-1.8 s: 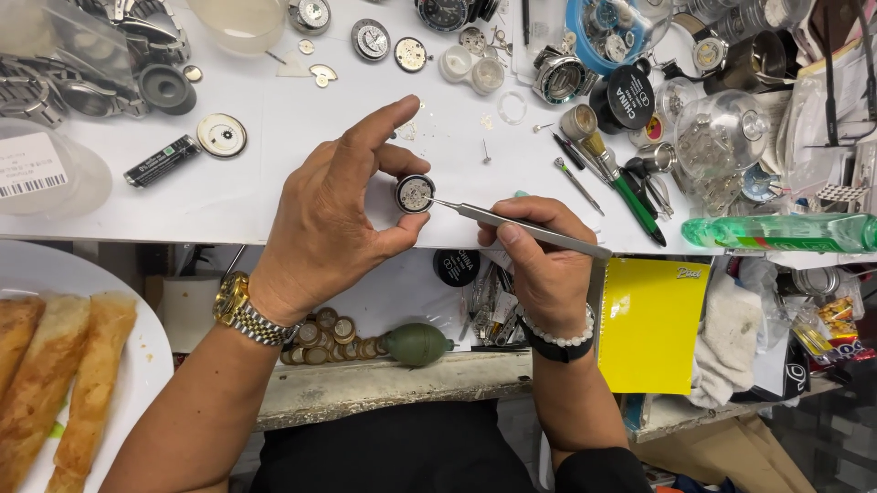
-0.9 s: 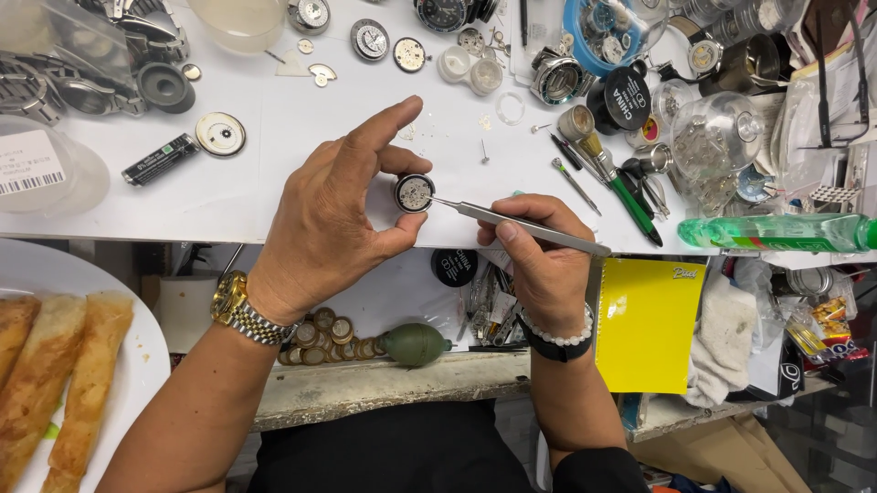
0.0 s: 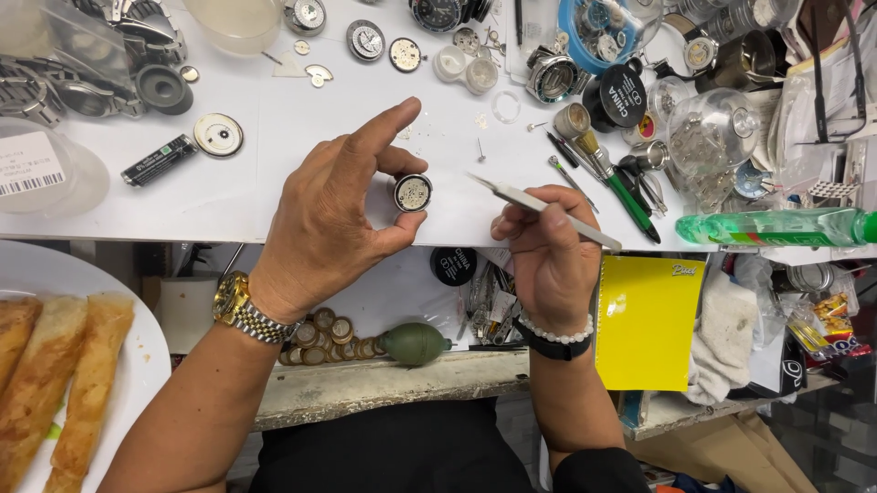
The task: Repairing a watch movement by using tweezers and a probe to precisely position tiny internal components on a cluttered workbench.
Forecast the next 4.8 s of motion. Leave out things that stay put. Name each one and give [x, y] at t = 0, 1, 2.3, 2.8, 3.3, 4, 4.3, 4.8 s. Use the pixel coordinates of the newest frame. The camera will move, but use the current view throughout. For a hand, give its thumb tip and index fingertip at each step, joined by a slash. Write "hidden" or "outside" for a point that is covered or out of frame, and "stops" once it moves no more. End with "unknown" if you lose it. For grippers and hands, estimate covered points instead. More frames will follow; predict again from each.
steel tweezers: [545, 211] [566, 194] [578, 200] stops
thin winding stem with crown: [481, 152] [481, 152] [448, 197] [448, 196] hidden hidden hidden [455, 192]
left hand: [414, 211]/[409, 111] [437, 224]/[409, 111] [432, 218]/[414, 106] [431, 216]/[413, 106] [434, 219]/[414, 185] [429, 220]/[410, 186] [427, 217]/[415, 174] [431, 215]/[411, 161]
right hand: [555, 211]/[534, 198] [562, 190]/[568, 170] [457, 201]/[457, 190] [457, 200]/[458, 189] [489, 86]/[495, 81] [474, 52]/[471, 45] [497, 132]/[497, 123] [478, 198]/[469, 187]

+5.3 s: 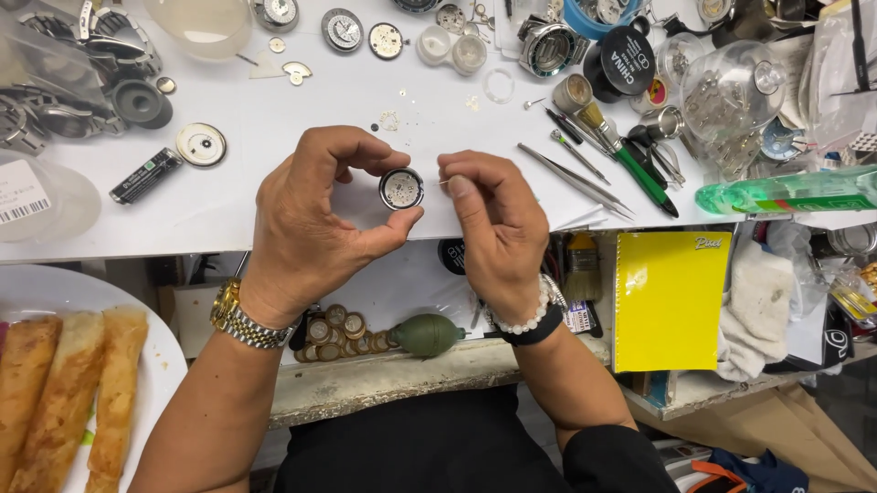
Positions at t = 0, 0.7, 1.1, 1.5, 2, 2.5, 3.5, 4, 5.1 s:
thin winding stem with crown: [443, 182] [431, 179] [428, 183] [426, 185] [426, 187] [424, 188] stops
left hand: [417, 209]/[377, 151] [415, 210]/[377, 151] [416, 209]/[377, 154] [414, 209]/[379, 152] [412, 208]/[378, 154] [412, 211]/[380, 155] [417, 210]/[381, 154] [413, 209]/[387, 123] [413, 204]/[393, 144]
right hand: [463, 181]/[451, 171] [446, 184]/[438, 178] [442, 186]/[436, 180] [438, 188]/[434, 181] [435, 190]/[433, 183] [432, 191]/[431, 192] [432, 199]/[435, 190] stops

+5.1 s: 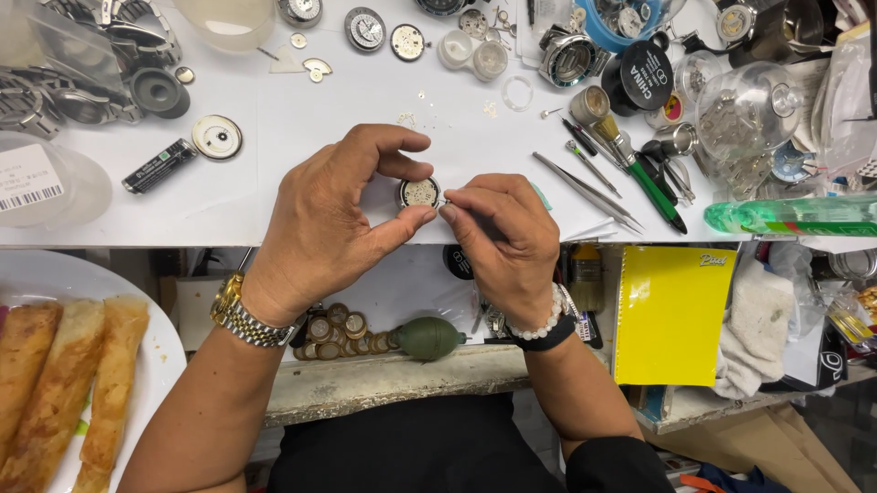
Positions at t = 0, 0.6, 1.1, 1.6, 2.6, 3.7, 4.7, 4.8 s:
left hand: [433, 211]/[417, 150] [435, 213]/[416, 156] [433, 212]/[415, 161] [435, 210]/[414, 167] [433, 211]/[416, 166] [434, 211]/[414, 169] [443, 230]/[407, 120] [448, 240]/[409, 115]
right hand: [445, 208]/[452, 193] [441, 208]/[447, 187] [442, 205]/[447, 193] [443, 206]/[450, 193] [449, 205]/[450, 195] [444, 208]/[452, 196] [496, 208]/[512, 186] [520, 209]/[537, 190]

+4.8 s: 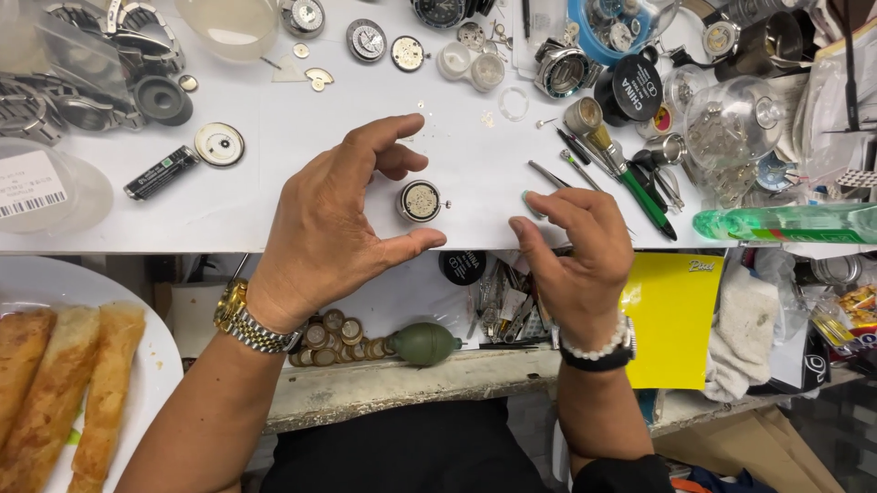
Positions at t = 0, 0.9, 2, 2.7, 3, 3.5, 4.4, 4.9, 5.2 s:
mint green putty lump: [532, 205] [517, 149] stops
thin black oiler probe: [573, 147] [573, 147] [573, 147] [590, 147] [577, 144] [573, 155] [484, 60] stops
left hand: [447, 246]/[411, 125] [444, 226]/[419, 134] [442, 224]/[415, 128] [448, 224]/[416, 124] [438, 219]/[411, 123] stops
right hand: [517, 216]/[534, 198] [526, 156]/[533, 149] [552, 156]/[555, 153] [595, 147]/[596, 144] [585, 156]/[588, 149] [574, 158]/[576, 153] [496, 66]/[489, 58] stops

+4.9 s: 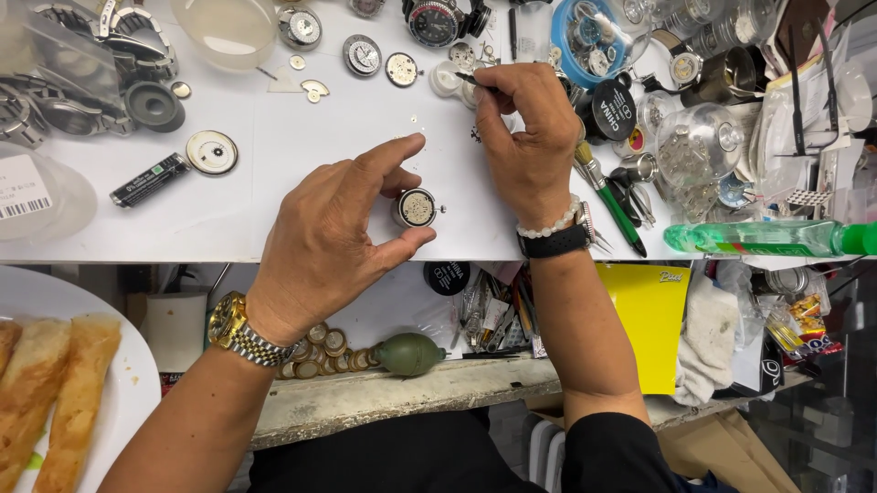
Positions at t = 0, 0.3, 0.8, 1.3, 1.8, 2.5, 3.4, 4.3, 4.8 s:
thin black oiler probe: [480, 82] [480, 81] [478, 81] [478, 82] [464, 232] [454, 227] [453, 226] [483, 85] [485, 83]
right hand: [486, 87]/[479, 80] [487, 87]/[481, 79] [488, 87]/[479, 80] [490, 87]/[480, 80] [474, 246]/[480, 233] [464, 240]/[469, 229] [460, 239]/[468, 228] [490, 90]/[485, 86] [495, 85]/[487, 84]

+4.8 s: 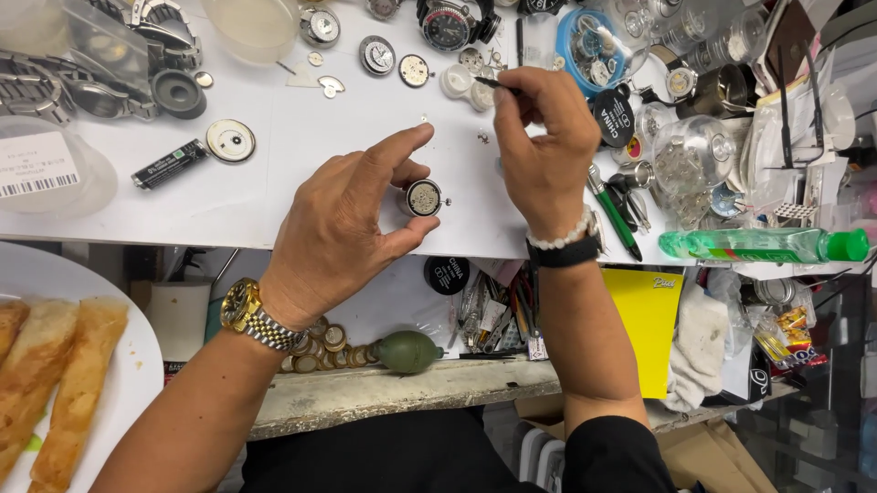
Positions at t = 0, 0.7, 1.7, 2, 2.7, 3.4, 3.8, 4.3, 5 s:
thin black oiler probe: [496, 85] [505, 158] [488, 81] [490, 83] [463, 221] [463, 224] [462, 225] [509, 136] [486, 77]
right hand: [506, 87]/[499, 86] [513, 169]/[521, 161] [496, 85]/[487, 78] [499, 87]/[494, 79] [474, 234]/[481, 221] [473, 236]/[477, 227] [474, 237]/[478, 228] [519, 148]/[527, 136] [492, 83]/[487, 79]

